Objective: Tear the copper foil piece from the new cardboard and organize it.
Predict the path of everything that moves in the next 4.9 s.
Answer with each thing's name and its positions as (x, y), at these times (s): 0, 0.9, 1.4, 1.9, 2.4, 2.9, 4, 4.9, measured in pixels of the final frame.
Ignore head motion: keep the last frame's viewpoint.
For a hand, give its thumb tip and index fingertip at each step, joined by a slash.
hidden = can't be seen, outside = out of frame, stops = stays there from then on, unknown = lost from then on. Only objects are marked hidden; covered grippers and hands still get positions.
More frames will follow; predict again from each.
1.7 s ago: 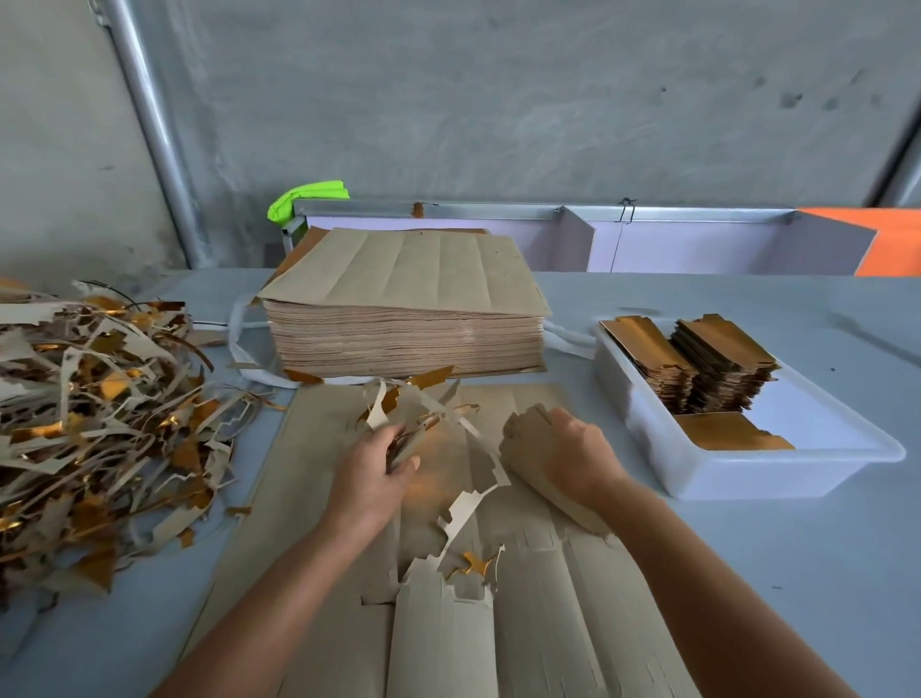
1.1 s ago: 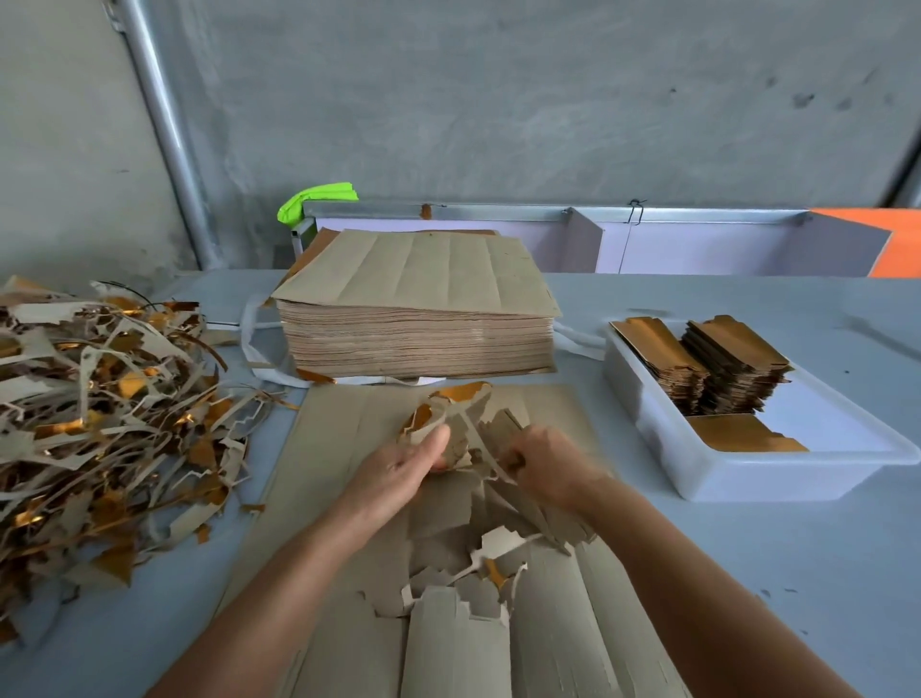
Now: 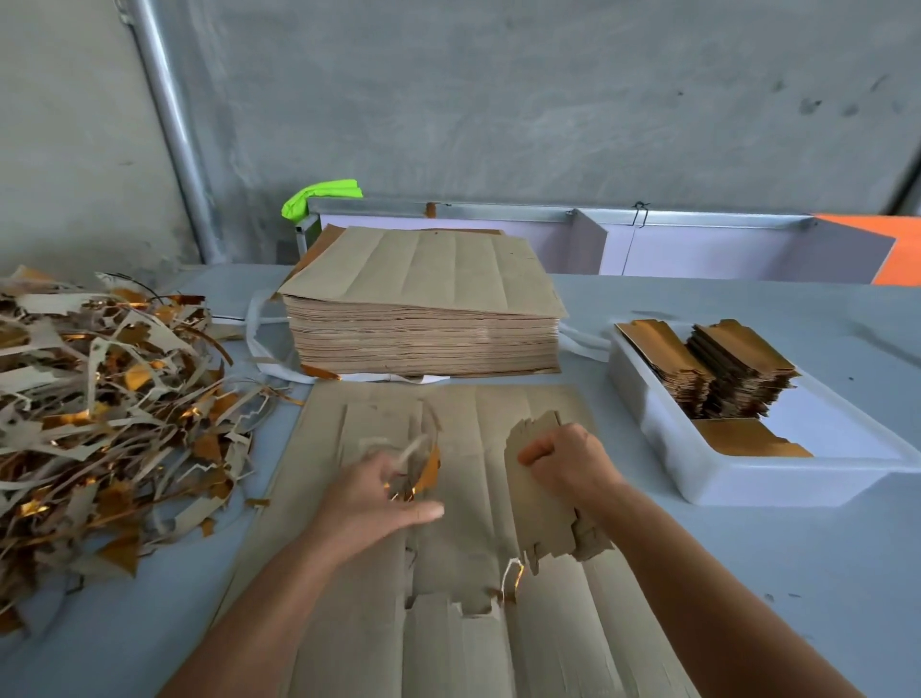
stack of copper foil cardboard pieces: (544, 496) (549, 480) (535, 489) (552, 490) (591, 440) (551, 430) (614, 409) (554, 491)
torn die-cut cardboard with foil trim strips: (414, 472) (486, 463) (476, 462) (445, 490) (445, 521) (450, 544) (414, 515) (481, 518)
left hand: (438, 500)/(409, 485) (511, 460)/(509, 474) (481, 428)/(481, 453) (408, 399)/(411, 406) (301, 425)/(317, 450) (539, 450)/(476, 357) (428, 419)/(438, 427) (481, 432)/(499, 434)
right hand: (546, 455)/(517, 452) (506, 402)/(511, 431) (497, 428)/(495, 430) (518, 437)/(525, 441) (587, 417)/(589, 421) (548, 409)/(545, 412) (628, 403)/(634, 389) (525, 444)/(518, 409)

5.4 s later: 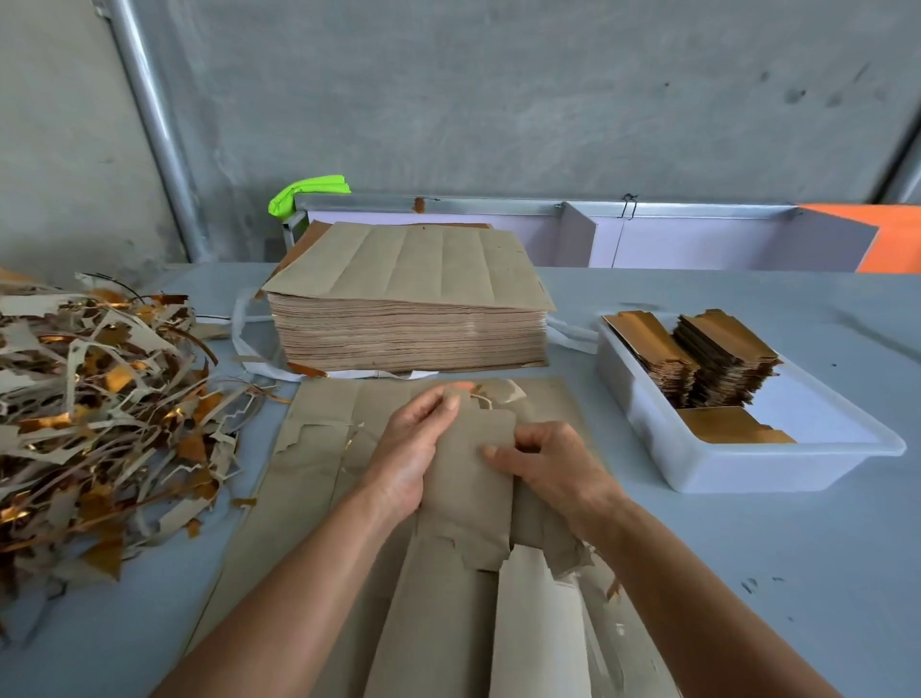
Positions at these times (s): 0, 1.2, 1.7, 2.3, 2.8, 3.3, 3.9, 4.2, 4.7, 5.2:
stack of copper foil cardboard pieces: (544, 518) (606, 411) (543, 505) (530, 525) (596, 467) (571, 509) (617, 455) (619, 459) (555, 485) (533, 489)
torn die-cut cardboard with foil trim strips: (463, 496) (398, 510) (424, 490) (413, 475) (350, 452) (368, 428) (391, 429) stops
single die-cut foil cardboard piece: hidden (353, 595) (386, 581) (362, 572) (370, 596) stops
single die-cut foil cardboard piece: hidden hidden hidden hidden hidden (440, 571) (406, 521) (414, 533) stops
left hand: (456, 395)/(473, 390) (435, 451)/(423, 431) (423, 386)/(430, 381) (403, 393)/(407, 395) (338, 420)/(333, 422) (457, 432)/(475, 436) (365, 425)/(357, 444) (403, 446)/(366, 393) (431, 527)/(372, 470) (422, 466)/(386, 386)
right hand: (477, 446)/(479, 462) (629, 381)/(627, 395) (539, 447)/(505, 445) (487, 462)/(512, 462) (612, 418)/(623, 440) (548, 453)/(572, 474) (654, 419)/(655, 429) (658, 418)/(657, 435) (587, 454)/(594, 412) (547, 452)/(537, 393)

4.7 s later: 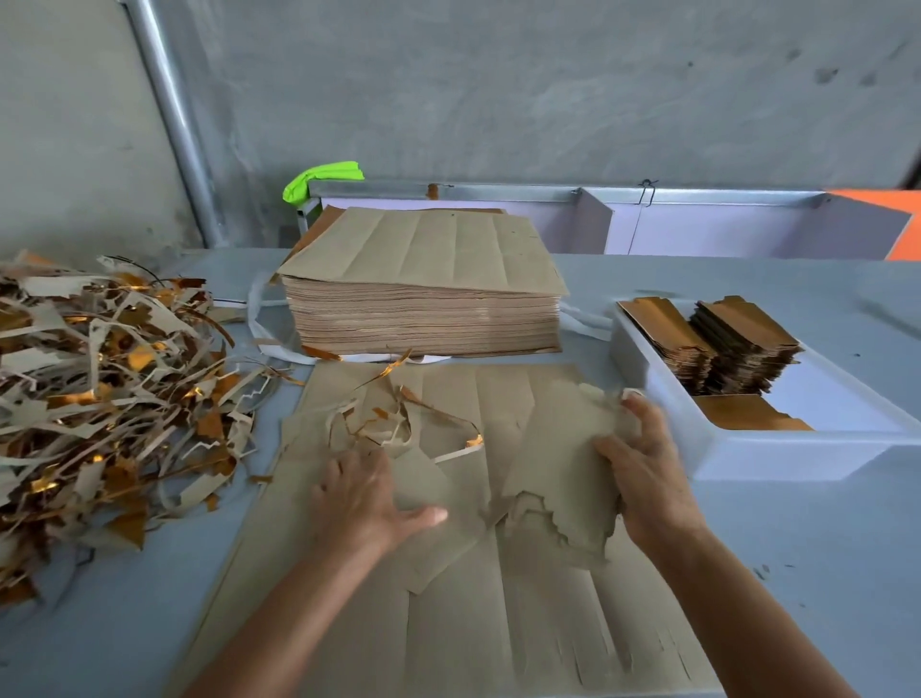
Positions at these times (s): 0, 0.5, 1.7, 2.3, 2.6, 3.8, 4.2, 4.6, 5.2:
stack of copper foil cardboard pieces: (566, 468) (543, 471) (551, 464) (555, 479) (572, 460) (589, 423) (566, 423) (552, 438) (576, 449)
single die-cut foil cardboard piece: (403, 568) (403, 568) (403, 568) (403, 568) (403, 568) (403, 568) (403, 568) (403, 568) (411, 542)
single die-cut foil cardboard piece: (435, 504) (435, 504) (435, 504) (431, 507) (427, 481) (572, 387) (551, 383) (534, 403) (568, 430)
left hand: (442, 507)/(383, 451) (433, 447)/(398, 367) (358, 395)/(345, 403) (397, 462)/(376, 416) (391, 398)/(401, 394) (323, 396)/(325, 385) (439, 384)/(396, 360) (503, 449)/(504, 436) (405, 569)/(417, 483)
right hand: (599, 437)/(606, 396) (558, 435)/(549, 376) (545, 440)/(559, 415) (554, 446)/(575, 420) (570, 418)/(561, 396) (607, 378)/(625, 404) (578, 388)/(603, 425) (562, 403)/(563, 409) (589, 417)/(595, 417)

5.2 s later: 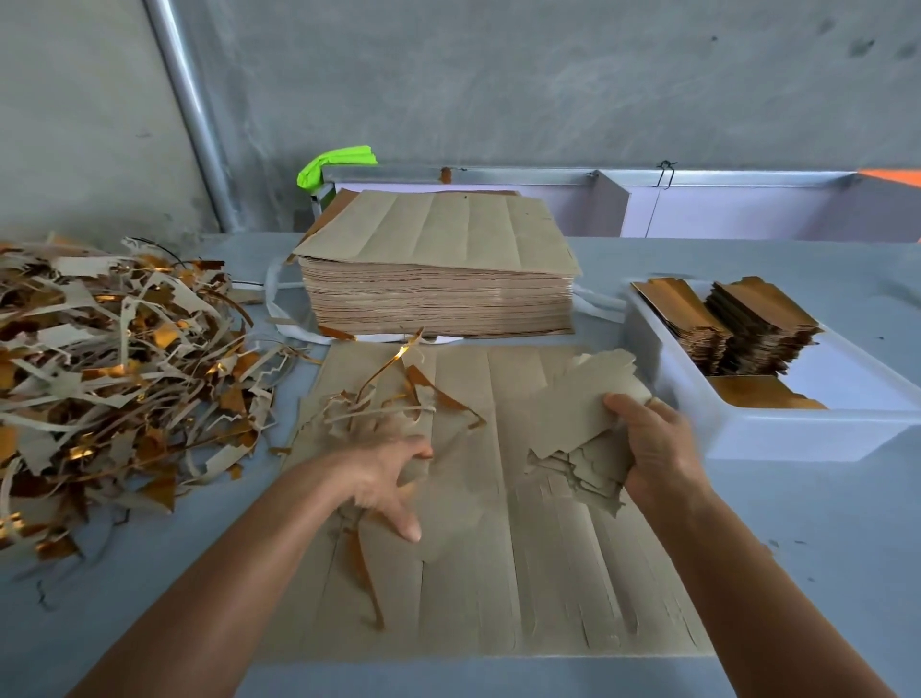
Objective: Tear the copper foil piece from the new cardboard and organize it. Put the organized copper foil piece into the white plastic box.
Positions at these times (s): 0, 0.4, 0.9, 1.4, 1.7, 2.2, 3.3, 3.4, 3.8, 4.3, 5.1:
stack of copper foil cardboard pieces: (587, 425) (567, 441) (540, 490) (554, 460) (535, 447) (518, 471) (526, 443) (530, 436) (562, 447) (545, 458) (543, 459)
single die-cut foil cardboard piece: (424, 511) (418, 460) (476, 427) hidden hidden hidden hidden hidden hidden hidden hidden
left hand: (419, 536)/(430, 457) (428, 477)/(451, 441) (509, 431)/(514, 404) (389, 393)/(378, 348) (481, 415)/(469, 433) (467, 393)/(474, 386) (539, 483)/(523, 435) (538, 475)/(528, 429) (518, 433)/(528, 439) (521, 399)/(512, 404) (502, 417)/(508, 434)
right hand: (601, 394)/(606, 393) (589, 411)/(593, 362) (498, 418)/(510, 430) (549, 429)/(573, 442) (539, 421)/(556, 434) (538, 474)/(543, 376) (541, 439)/(543, 425) (548, 432)/(546, 419) (563, 427)/(566, 429) (568, 457)/(563, 438) (597, 431)/(571, 452)

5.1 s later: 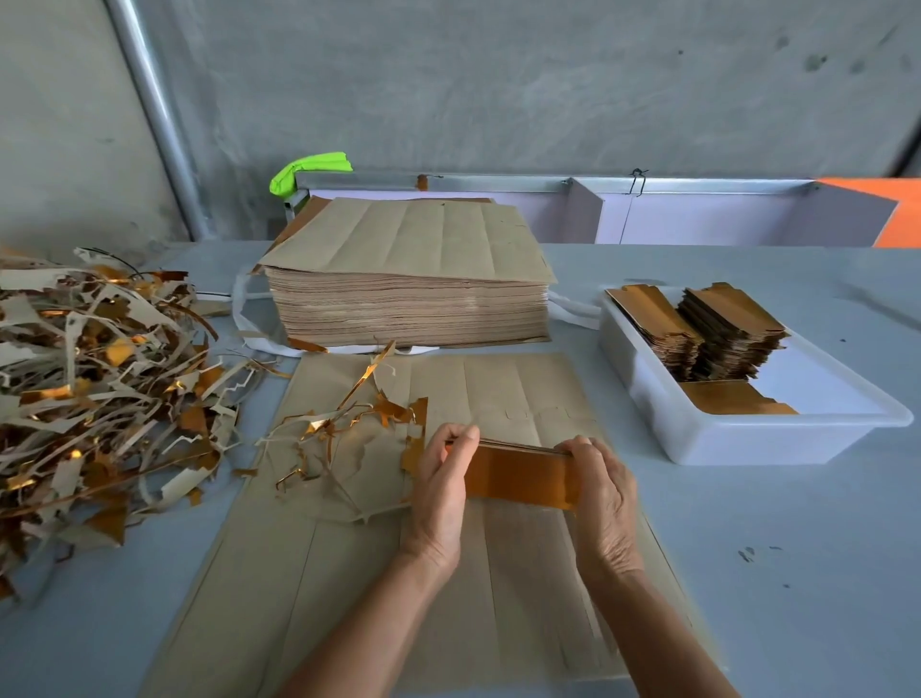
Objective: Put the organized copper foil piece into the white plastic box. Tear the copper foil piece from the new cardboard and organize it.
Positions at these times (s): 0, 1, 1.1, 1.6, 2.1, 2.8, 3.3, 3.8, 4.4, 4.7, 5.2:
stack of copper foil cardboard pieces: (518, 474) (511, 437) (511, 425) (577, 396) (726, 334) (750, 399) (752, 403) (749, 400) (733, 397) stops
torn die-cut cardboard with foil trim strips: (360, 429) (360, 429) (360, 429) (360, 429) (360, 429) (360, 429) (360, 429) (360, 429) (360, 429) (378, 423) (440, 513)
left hand: (475, 432)/(482, 449) (481, 433)/(477, 415) (479, 420)/(476, 404) (539, 403)/(545, 376) (687, 349)/(666, 290) (698, 390)/(704, 382) (702, 399)/(700, 383) (718, 393)/(722, 375) (462, 512)/(429, 419) (338, 462)/(314, 405) (347, 514)/(350, 523)
right hand: (573, 443)/(547, 465) (566, 446)/(561, 435) (568, 441)/(564, 425) (633, 411)/(638, 396) (790, 341)/(804, 329) (802, 399)/(797, 391) (795, 406)/(796, 397) (784, 399)/(788, 408) (539, 417)/(536, 417) (382, 453)/(415, 390) (380, 429)/(389, 408)

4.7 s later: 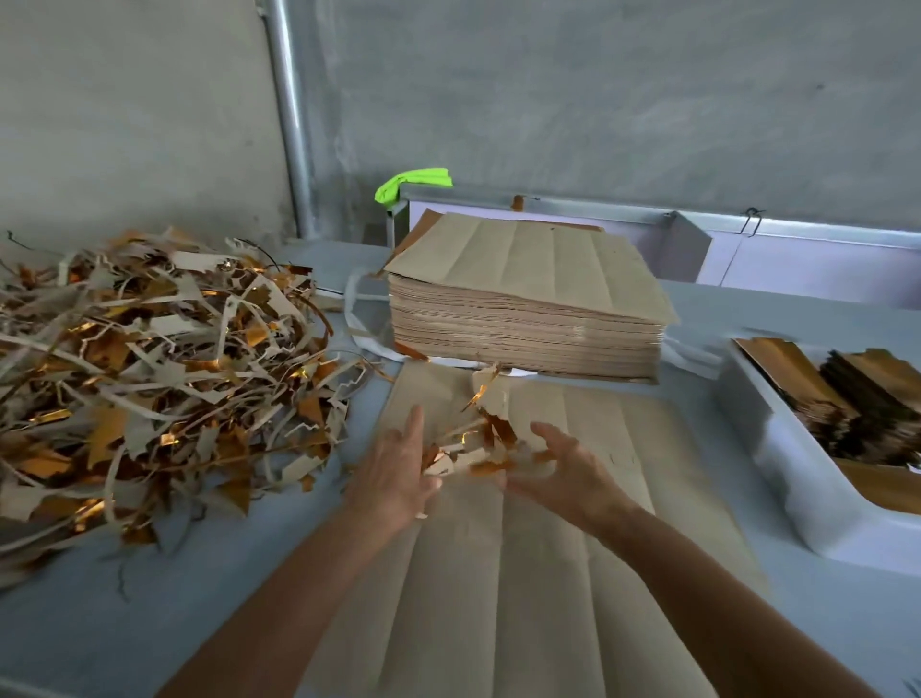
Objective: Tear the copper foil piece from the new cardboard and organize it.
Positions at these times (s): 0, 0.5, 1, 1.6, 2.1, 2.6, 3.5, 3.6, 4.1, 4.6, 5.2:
torn die-cut cardboard with foil trim strips: (468, 439) (523, 547) (489, 478) (493, 436) (236, 235) hidden hidden hidden hidden hidden hidden
large creased cardboard sheet: (504, 540) (504, 540) (504, 540) (504, 540) (504, 540) (504, 540) (504, 540) (504, 540) (504, 540) (556, 543) (557, 537)
left hand: (440, 475)/(423, 414) (452, 533)/(456, 544) (465, 451)/(477, 442) (453, 442)/(471, 423) (224, 272)/(235, 238) (197, 309)/(203, 322) (540, 590)/(514, 509) (544, 595)/(508, 532) (567, 585)/(502, 532) (776, 606)/(696, 590) (790, 594)/(729, 591)
right hand: (491, 477)/(526, 416) (482, 450)/(490, 428) (450, 495)/(454, 466) (432, 455)/(429, 442) (531, 487)/(525, 468) (646, 567)/(673, 525) (664, 582)/(702, 542) (665, 583)/(702, 545) (717, 579)/(744, 534) (789, 561)/(764, 531) (742, 530)/(735, 555)

